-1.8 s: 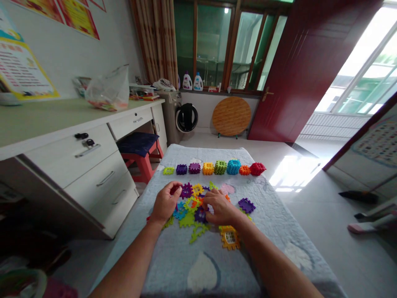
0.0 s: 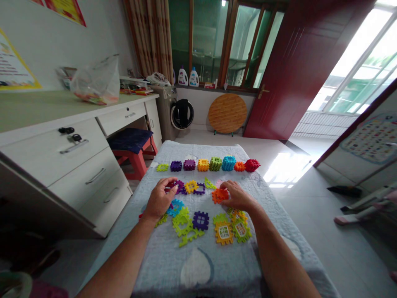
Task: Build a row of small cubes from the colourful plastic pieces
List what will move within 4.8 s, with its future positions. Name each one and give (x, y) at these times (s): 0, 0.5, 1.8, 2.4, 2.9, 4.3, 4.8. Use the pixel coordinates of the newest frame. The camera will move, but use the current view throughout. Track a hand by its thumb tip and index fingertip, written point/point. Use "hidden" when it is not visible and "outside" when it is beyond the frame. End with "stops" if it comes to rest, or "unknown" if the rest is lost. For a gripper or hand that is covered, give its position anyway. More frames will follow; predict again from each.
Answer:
orange square piece: (219, 196) (219, 194) (229, 180) (238, 164) stops
dark purple square frame: (199, 189) (199, 189) (199, 189) (199, 189) (199, 189) (209, 194) (215, 189)
left hand: (177, 186)/(177, 180) (173, 182)/(172, 176) (168, 182)/(169, 178) (169, 183)/(170, 178) (170, 183)/(171, 179) (178, 193)/(180, 188) (185, 199)/(188, 191)
right hand: (222, 203)/(220, 192) (223, 200)/(217, 187) (231, 189)/(227, 177) (242, 169)/(237, 161) (242, 169)/(236, 160) (213, 197)/(215, 194) (222, 196)/(218, 185)

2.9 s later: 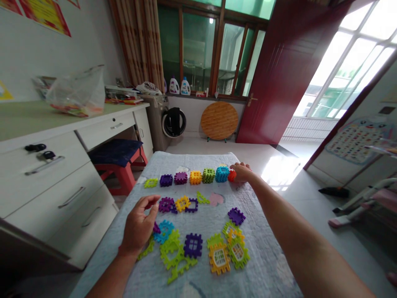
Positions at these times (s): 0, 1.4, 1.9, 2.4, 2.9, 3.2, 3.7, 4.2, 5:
dark purple square frame: (192, 204) (202, 211) (209, 205) (220, 203) (220, 203) (220, 203) (220, 203) (220, 203) hidden
dark purple solid square piece: (236, 216) (236, 216) (236, 216) (236, 216) (241, 221) (239, 207) (238, 208) (228, 201) (223, 204)
left hand: (158, 204)/(159, 198) (167, 214)/(169, 207) (175, 221)/(179, 212) (171, 213)/(173, 205) (158, 202)/(161, 196) (160, 207)/(161, 194) (165, 213)/(168, 206) stops
right hand: (236, 180)/(230, 170) (207, 215)/(208, 212) (216, 213)/(211, 201) (237, 203)/(239, 201) (242, 213)/(238, 212) (243, 200)/(239, 194) (240, 197)/(238, 193) (223, 202)/(226, 193) (224, 208)/(224, 197)

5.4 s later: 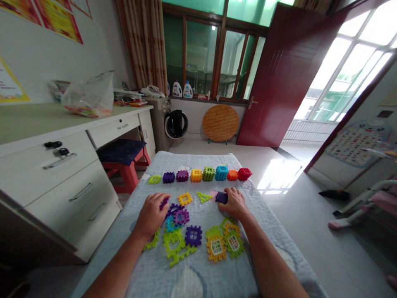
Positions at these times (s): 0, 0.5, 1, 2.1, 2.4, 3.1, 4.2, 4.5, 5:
dark purple solid square piece: (221, 198) (210, 205) (208, 209) (211, 212) (211, 212) (170, 173) stops
left hand: (167, 203)/(170, 198) (166, 200)/(171, 195) (206, 219)/(211, 201) (207, 220)/(208, 207) (210, 220)/(209, 205) (165, 178)/(169, 171) (165, 182)/(170, 166) (151, 183)/(157, 173) (151, 182)/(157, 174)
right hand: (220, 204)/(223, 193) (211, 214)/(211, 202) (226, 194)/(224, 190) (227, 195)/(224, 192) stops

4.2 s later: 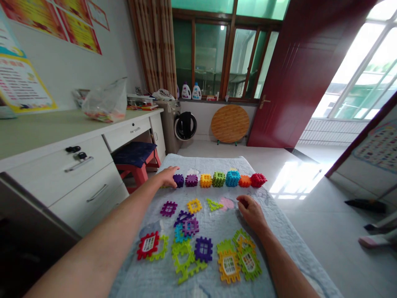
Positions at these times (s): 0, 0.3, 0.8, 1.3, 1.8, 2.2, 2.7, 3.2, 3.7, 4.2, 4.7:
green piece with white window: (249, 263) (249, 263) (249, 263) (249, 263) (230, 233) (218, 213) (215, 218) (210, 218) (212, 219) (212, 217) (214, 216)
green piece with white window: (242, 239) (242, 239) (242, 239) (242, 239) (242, 239) (242, 239) (240, 238) (240, 238) (235, 227) (228, 210) (227, 206)
left hand: (174, 186)/(179, 169) (161, 187)/(167, 176) (161, 186)/(166, 178) (237, 294)/(244, 261) (240, 248)/(247, 239) (216, 206)/(219, 210) (215, 207)/(215, 206) (212, 216)/(215, 207) (208, 219)/(217, 207) (208, 229)/(220, 210) (216, 226)/(218, 203)
right hand: (241, 204)/(237, 201) (241, 205)/(237, 202) (241, 205)/(237, 201) (239, 207)/(235, 204) (239, 206)/(235, 203) (236, 219)/(234, 218) (237, 226)/(237, 228) (239, 228)/(237, 227) (240, 225)/(234, 220) (236, 218)/(229, 210) (230, 215)/(228, 201)

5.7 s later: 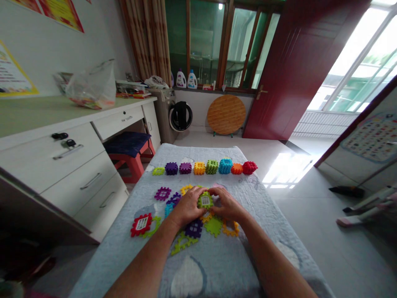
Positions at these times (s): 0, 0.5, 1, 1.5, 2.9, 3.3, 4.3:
green piece with white window: (205, 201) (206, 202) (206, 200) (205, 200) (154, 170) (159, 168) (160, 169)
left hand: (205, 209)/(210, 191) (208, 212)/(212, 193) (206, 209)/(211, 192) (207, 211)/(209, 195) (152, 178)/(156, 167) (154, 174)/(160, 166) (153, 175)/(164, 166)
right hand: (212, 209)/(208, 194) (213, 210)/(208, 194) (215, 207)/(213, 198) (214, 208)/(212, 199) (220, 198)/(216, 191) stops

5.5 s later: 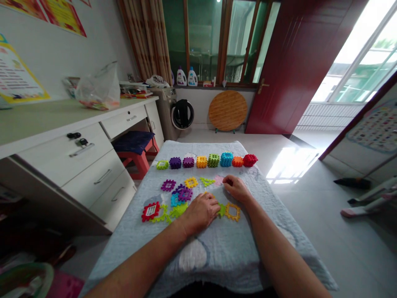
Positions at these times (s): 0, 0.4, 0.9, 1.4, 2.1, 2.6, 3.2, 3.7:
green solid square piece: (222, 211) (216, 193) (211, 193) (214, 189) (162, 161) stops
left hand: (219, 215)/(218, 215) (215, 186)/(220, 184) (212, 199)/(212, 187) (214, 200)/(215, 186) (157, 167)/(162, 158) (160, 168)/(166, 161) (167, 172)/(172, 162) (192, 200)/(189, 189)

